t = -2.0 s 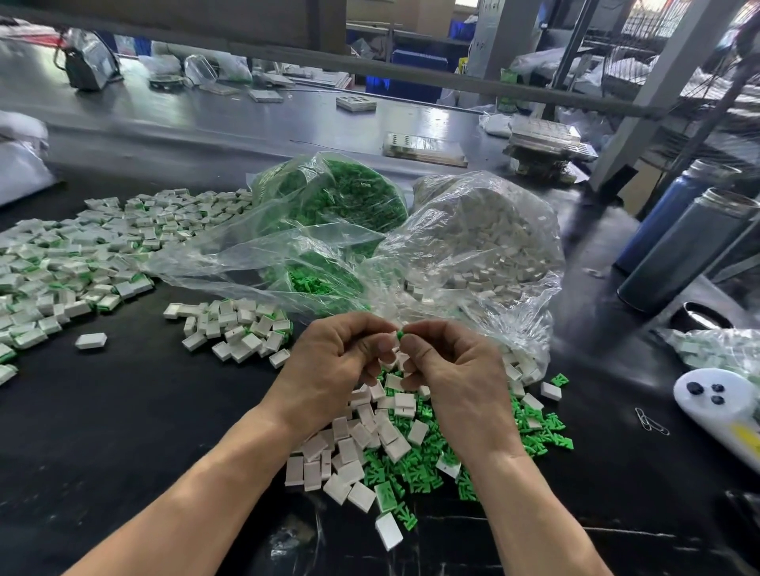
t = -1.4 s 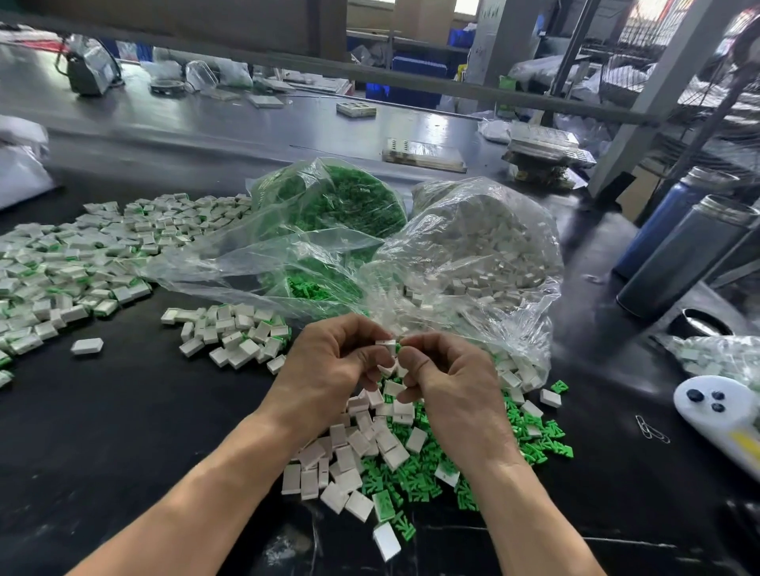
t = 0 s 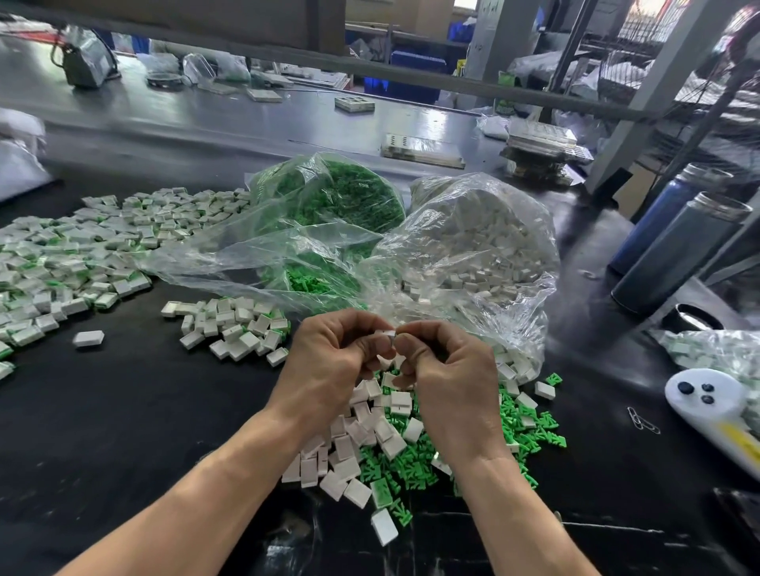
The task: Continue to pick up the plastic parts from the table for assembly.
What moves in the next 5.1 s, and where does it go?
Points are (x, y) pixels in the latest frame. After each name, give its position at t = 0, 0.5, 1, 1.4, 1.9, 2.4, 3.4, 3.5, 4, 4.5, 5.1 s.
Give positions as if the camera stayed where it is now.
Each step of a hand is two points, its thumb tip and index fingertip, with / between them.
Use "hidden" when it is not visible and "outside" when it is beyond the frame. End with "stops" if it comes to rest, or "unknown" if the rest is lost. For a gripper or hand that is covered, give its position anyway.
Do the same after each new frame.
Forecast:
white plastic housing: (387, 334) (388, 329) (389, 331) (390, 342) (391, 341) (395, 342) (390, 345) (392, 343) (390, 336) (418, 342) (420, 343)
green plastic clip: hidden hidden hidden hidden hidden hidden hidden hidden (398, 333) (425, 340) (427, 343)
left hand: (384, 340)/(393, 337) (388, 331)/(395, 328) (389, 334)/(399, 332) (383, 348)/(401, 335) (385, 350)/(399, 337) (393, 354)/(405, 334) (390, 353)/(402, 338) (390, 352)/(401, 336) (394, 344)/(394, 335) (423, 350)/(422, 343) (423, 349)/(422, 346)
right hand: (401, 340)/(396, 337) (403, 335)/(398, 334) (402, 334)/(398, 334) (402, 340)/(400, 353) (398, 349)/(395, 354) (404, 347)/(401, 356) (400, 346)/(401, 360) (401, 345)/(401, 359) (437, 306)/(396, 345) (438, 312)/(382, 325) (436, 319)/(387, 340)

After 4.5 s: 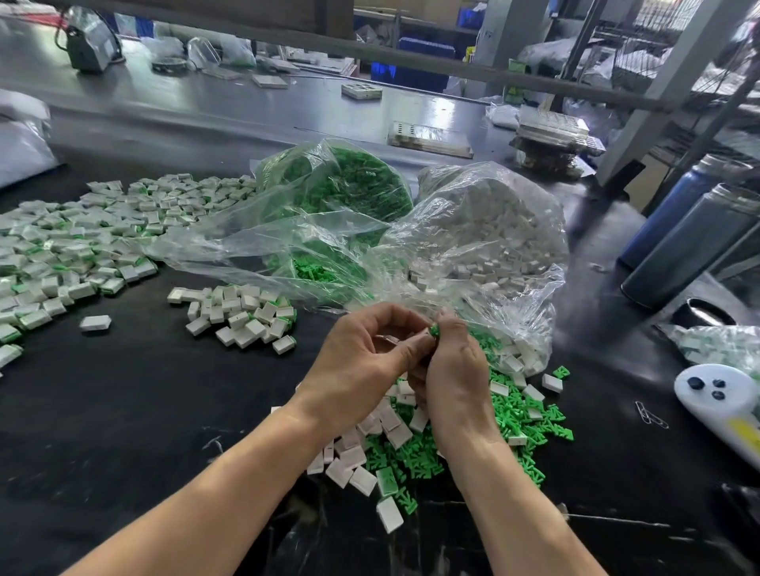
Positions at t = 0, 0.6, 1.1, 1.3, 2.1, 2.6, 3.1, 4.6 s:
white plastic housing: (426, 333) (428, 333) hidden hidden hidden hidden (397, 320) (400, 333)
green plastic clip: (433, 330) (436, 333) (434, 331) (433, 330) (430, 326) (416, 322) (403, 318) (403, 331)
left hand: (431, 341)/(430, 333) (432, 340)/(430, 337) (434, 338)/(433, 334) (433, 339)/(433, 336) (427, 334)/(427, 331) (431, 331)/(431, 328) (399, 325)/(404, 321) (388, 336)/(404, 327)
right hand: (446, 302)/(390, 315) (444, 310)/(395, 329) (448, 310)/(394, 326) (444, 317)/(391, 324) (436, 305)/(388, 328) (437, 308)/(384, 320) (409, 323)/(402, 322) (400, 345)/(408, 338)

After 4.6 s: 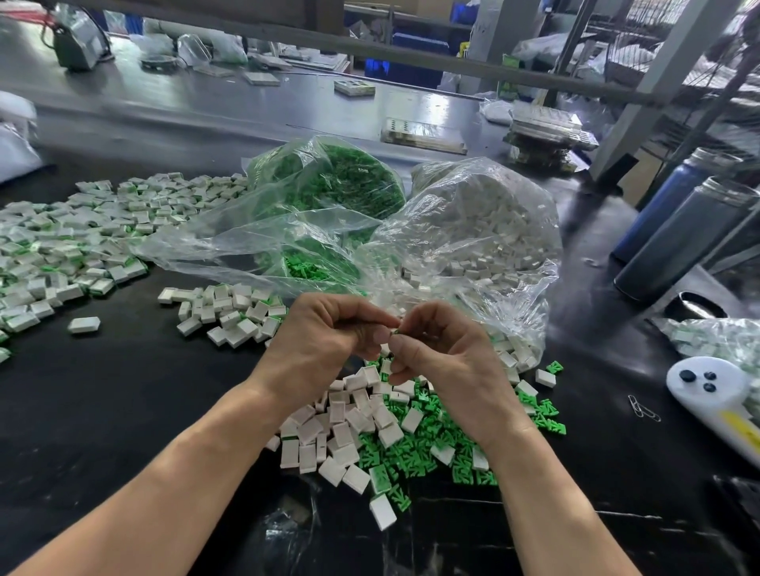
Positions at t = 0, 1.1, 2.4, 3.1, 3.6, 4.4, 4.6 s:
left hand: (381, 334)/(396, 324) (390, 327)/(399, 320) (390, 325)/(383, 324) (385, 336)/(381, 333) (392, 321)/(388, 320) (399, 330)/(396, 325) (403, 344)/(407, 325)
right hand: (392, 343)/(400, 336) (392, 342)/(399, 324) (394, 338)/(388, 317) (393, 345)/(387, 331) (401, 330)/(398, 315) (410, 326)/(404, 332) (411, 326)/(405, 333)

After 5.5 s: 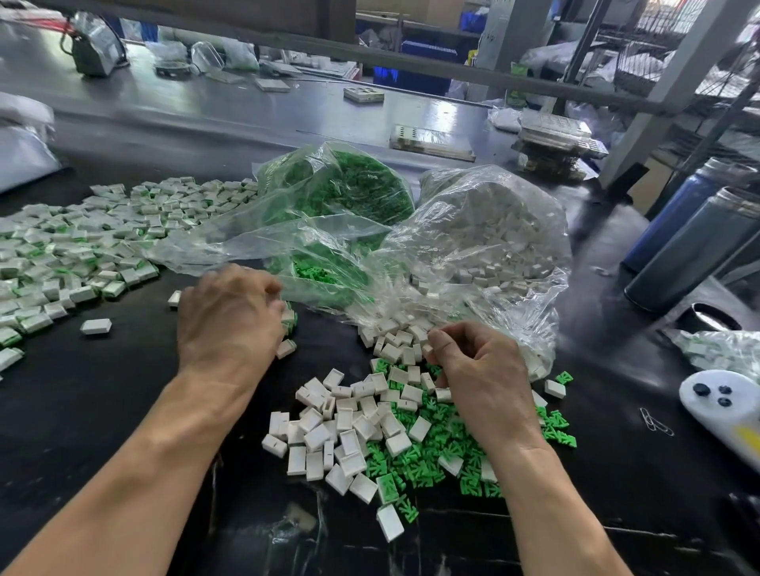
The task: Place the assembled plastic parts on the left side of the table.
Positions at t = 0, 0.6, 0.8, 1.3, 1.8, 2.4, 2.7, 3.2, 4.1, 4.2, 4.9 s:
white plastic housing: hidden hidden hidden hidden hidden (373, 315) (386, 315) (400, 320) (399, 324) stops
green plastic clip: hidden hidden hidden hidden (378, 362) (401, 333) (414, 316) (408, 318) (405, 321) (404, 321) (399, 326)
left hand: (280, 297)/(277, 281) (361, 343)/(365, 342) (356, 360)/(334, 363) (367, 366)/(347, 361) (361, 333)/(359, 336) (367, 315)/(371, 307) (376, 319)/(383, 312) (403, 327)/(399, 317) (403, 335)/(405, 316) (400, 332)/(398, 316) (396, 333)/(395, 331)
right hand: (434, 329)/(430, 341) (440, 350)/(445, 360) (433, 361)/(440, 368) (388, 365)/(396, 363) (376, 357)/(373, 343) (381, 357)/(387, 352) (420, 319)/(424, 309) (415, 322)/(415, 314) (411, 327)/(413, 316) (408, 328)/(411, 316) (402, 332)/(401, 329)

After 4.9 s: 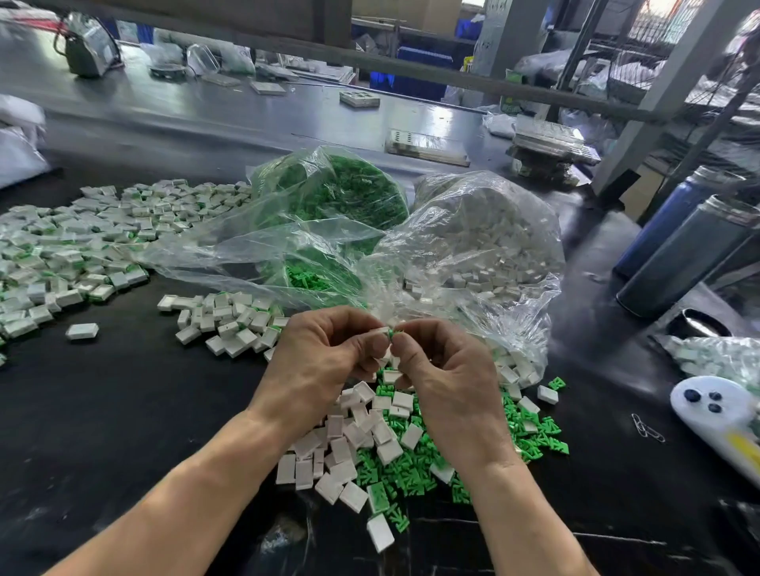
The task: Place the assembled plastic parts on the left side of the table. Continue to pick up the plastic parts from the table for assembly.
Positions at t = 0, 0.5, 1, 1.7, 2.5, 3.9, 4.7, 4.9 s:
white plastic housing: (386, 333) (378, 343) (396, 334) (424, 346) (393, 323) hidden hidden hidden
left hand: (388, 339)/(387, 338) (377, 347)/(387, 343) (401, 342)/(398, 336) (427, 356)/(426, 349) (397, 333)/(395, 322) (345, 348)/(346, 348) (379, 360)/(366, 358) (380, 365)/(361, 361)
right hand: (394, 338)/(393, 336) (386, 348)/(384, 346) (438, 306)/(391, 338) (436, 317)/(383, 334) (413, 319)/(400, 325) (411, 343)/(409, 351) (374, 382)/(371, 374) (375, 380)/(376, 374)

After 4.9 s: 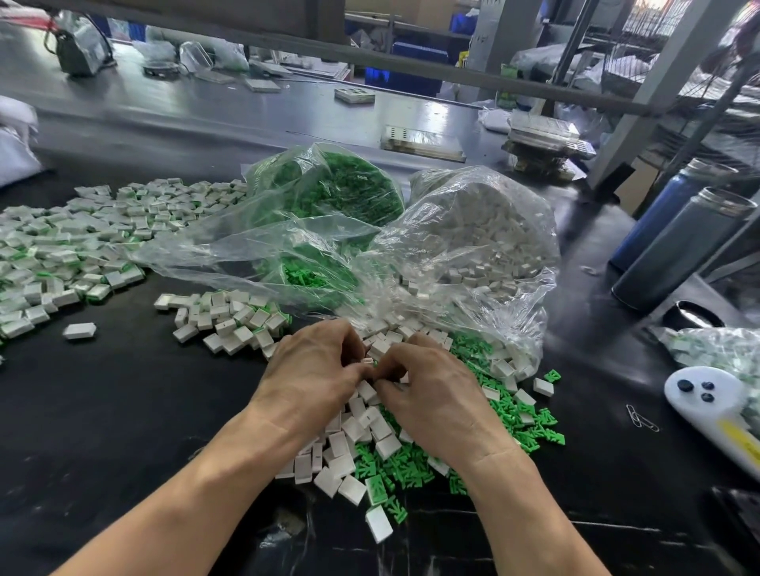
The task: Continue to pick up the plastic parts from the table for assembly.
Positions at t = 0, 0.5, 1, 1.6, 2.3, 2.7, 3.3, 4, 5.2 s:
white plastic housing: hidden hidden (381, 333) (390, 336) (387, 336) (388, 338) (384, 339) (389, 335) (410, 343)
green plastic clip: hidden hidden (395, 330) (398, 324) (394, 328) (399, 329) (397, 331) (395, 332) (417, 340)
left hand: (377, 360)/(358, 357) (383, 349)/(368, 334) (384, 344)/(383, 324) (388, 345)/(394, 329) (385, 343)/(386, 330) (400, 350)/(396, 330) (394, 347)/(398, 326) (389, 345)/(393, 326) (419, 349)/(417, 344)
right hand: (372, 375)/(373, 370) (403, 333)/(402, 331) (402, 329)/(400, 322) (402, 329)/(400, 325) (398, 329)/(397, 333) (404, 330)/(400, 332) (401, 334)/(395, 345) (403, 333)/(394, 337) (430, 312)/(382, 348)

